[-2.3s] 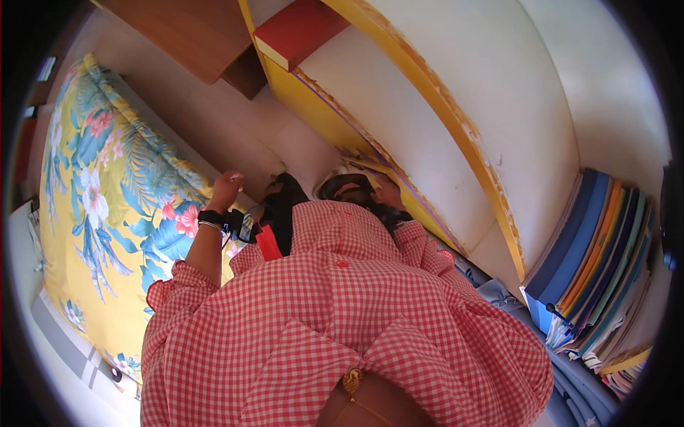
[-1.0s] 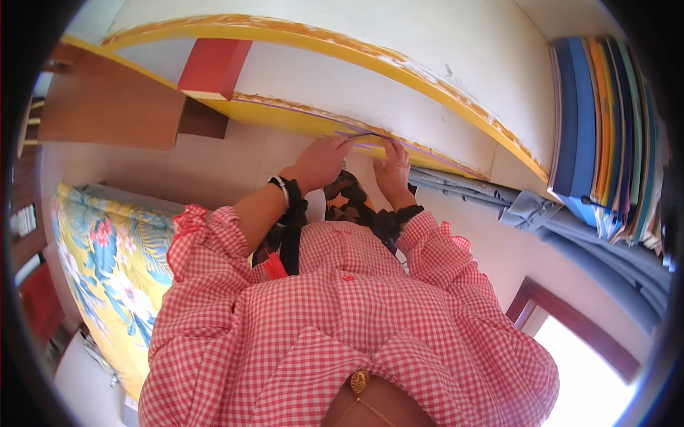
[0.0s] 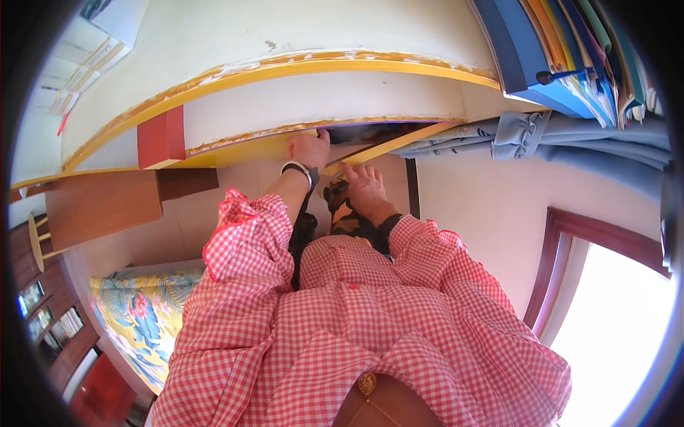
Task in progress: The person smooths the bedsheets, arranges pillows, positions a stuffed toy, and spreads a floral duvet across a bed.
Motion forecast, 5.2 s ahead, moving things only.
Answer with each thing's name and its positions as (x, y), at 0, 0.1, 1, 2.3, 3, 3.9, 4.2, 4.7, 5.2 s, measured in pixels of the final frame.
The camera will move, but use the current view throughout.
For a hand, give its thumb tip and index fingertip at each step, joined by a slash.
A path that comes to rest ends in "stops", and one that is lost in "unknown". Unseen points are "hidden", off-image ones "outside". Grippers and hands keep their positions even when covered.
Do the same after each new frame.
yellow cabinet door with purple trim: (254, 151) (252, 153) (245, 175) (247, 167) (252, 159) (253, 150) stops
yellow cabinet door with purple trim: (392, 145) (396, 144) (397, 153) (389, 144) (389, 139) (389, 135) (388, 134) stops
left hand: (316, 147)/(320, 127) (317, 153)/(318, 136) (310, 199)/(315, 186) (323, 188)/(318, 174) (320, 178)/(316, 166) (301, 170)/(300, 142) stops
right hand: (355, 183)/(343, 161) (354, 184)/(343, 163) (358, 198)/(349, 174) (347, 182)/(341, 157) (342, 174)/(338, 148) (340, 168)/(337, 142) (339, 166)/(336, 139) stops

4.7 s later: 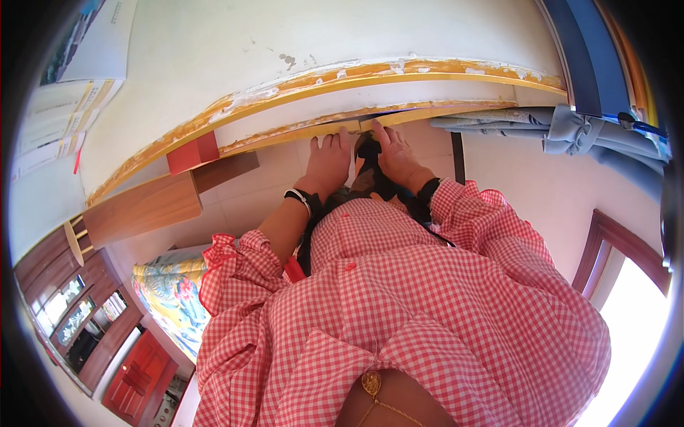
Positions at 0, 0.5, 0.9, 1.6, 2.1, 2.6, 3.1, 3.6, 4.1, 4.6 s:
left hand: (343, 153)/(342, 126) (342, 152)/(341, 125) (342, 155)/(342, 127) (342, 154)/(341, 125) (339, 151)/(341, 121) (340, 147)/(343, 125) (332, 158)/(331, 147) (316, 164)/(313, 154) (312, 159)/(309, 148) (309, 161)/(306, 150)
right hand: (383, 150)/(379, 120) (384, 149)/(378, 119) (386, 150)/(379, 120) (386, 150)/(378, 118) (385, 145)/(377, 116) (385, 149)/(378, 132) (393, 157)/(384, 145) (389, 157)/(384, 141) (387, 149)/(377, 135) (386, 150)/(380, 134)

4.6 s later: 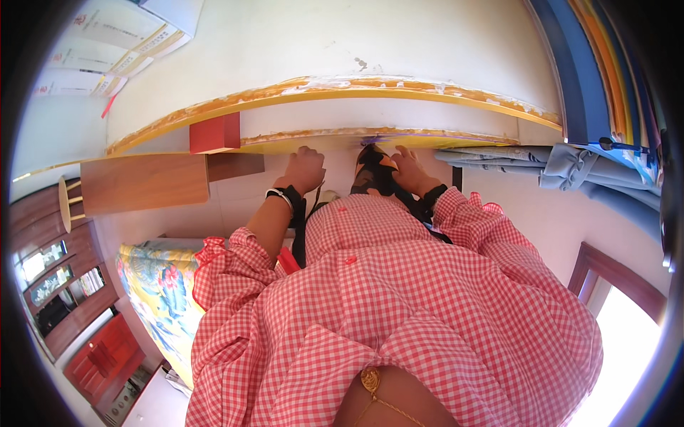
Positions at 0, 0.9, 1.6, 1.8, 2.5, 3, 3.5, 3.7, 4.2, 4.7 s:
right hand: (395, 171)/(391, 156) (381, 156)/(384, 128) (388, 156)/(388, 130) (389, 157)/(388, 130) (378, 151)/(379, 128) (370, 142)/(375, 129) (369, 145)/(375, 129) (372, 144)/(378, 125) (375, 149)/(383, 128) (350, 150)/(350, 134)

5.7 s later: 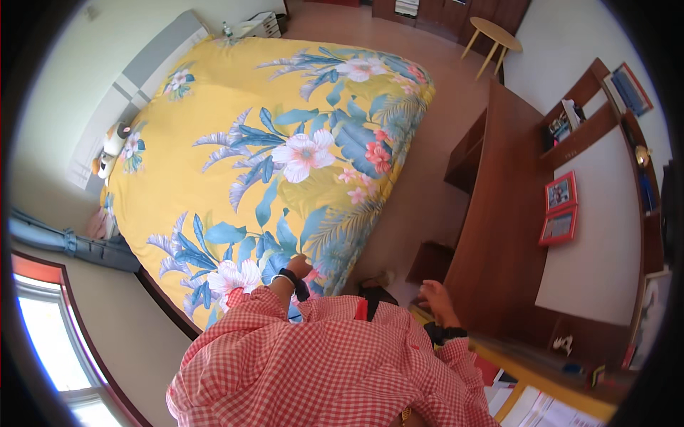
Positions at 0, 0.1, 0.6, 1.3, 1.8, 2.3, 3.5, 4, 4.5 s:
left hand: (311, 263)/(305, 255) (323, 251)/(316, 239) (336, 210)/(326, 199) (395, 152)/(379, 149) (392, 130)/(384, 130) (413, 96)/(407, 96) (389, 43)/(385, 47) (376, 56)/(375, 60) (336, 54)/(337, 58)
right hand: (420, 285)/(420, 279) (426, 279)/(425, 274) (438, 252)/(437, 251) (471, 192)/(471, 192) (488, 146)/(488, 148) (488, 135)/(485, 139) (451, 47)/(450, 50) (419, 38)/(418, 41) (370, 27)/(369, 29)

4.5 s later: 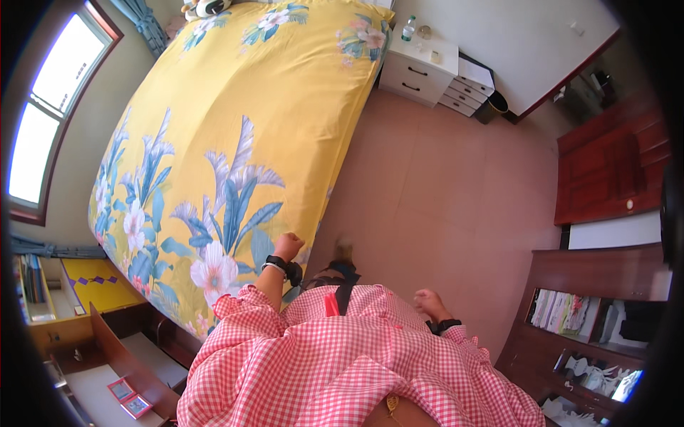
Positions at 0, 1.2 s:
yellow floral bedsheet: (230, 160) (273, 115)
left hand: (304, 242)/(299, 243) (335, 133)/(326, 129)
right hand: (416, 295)/(417, 291) (448, 177)/(446, 179)

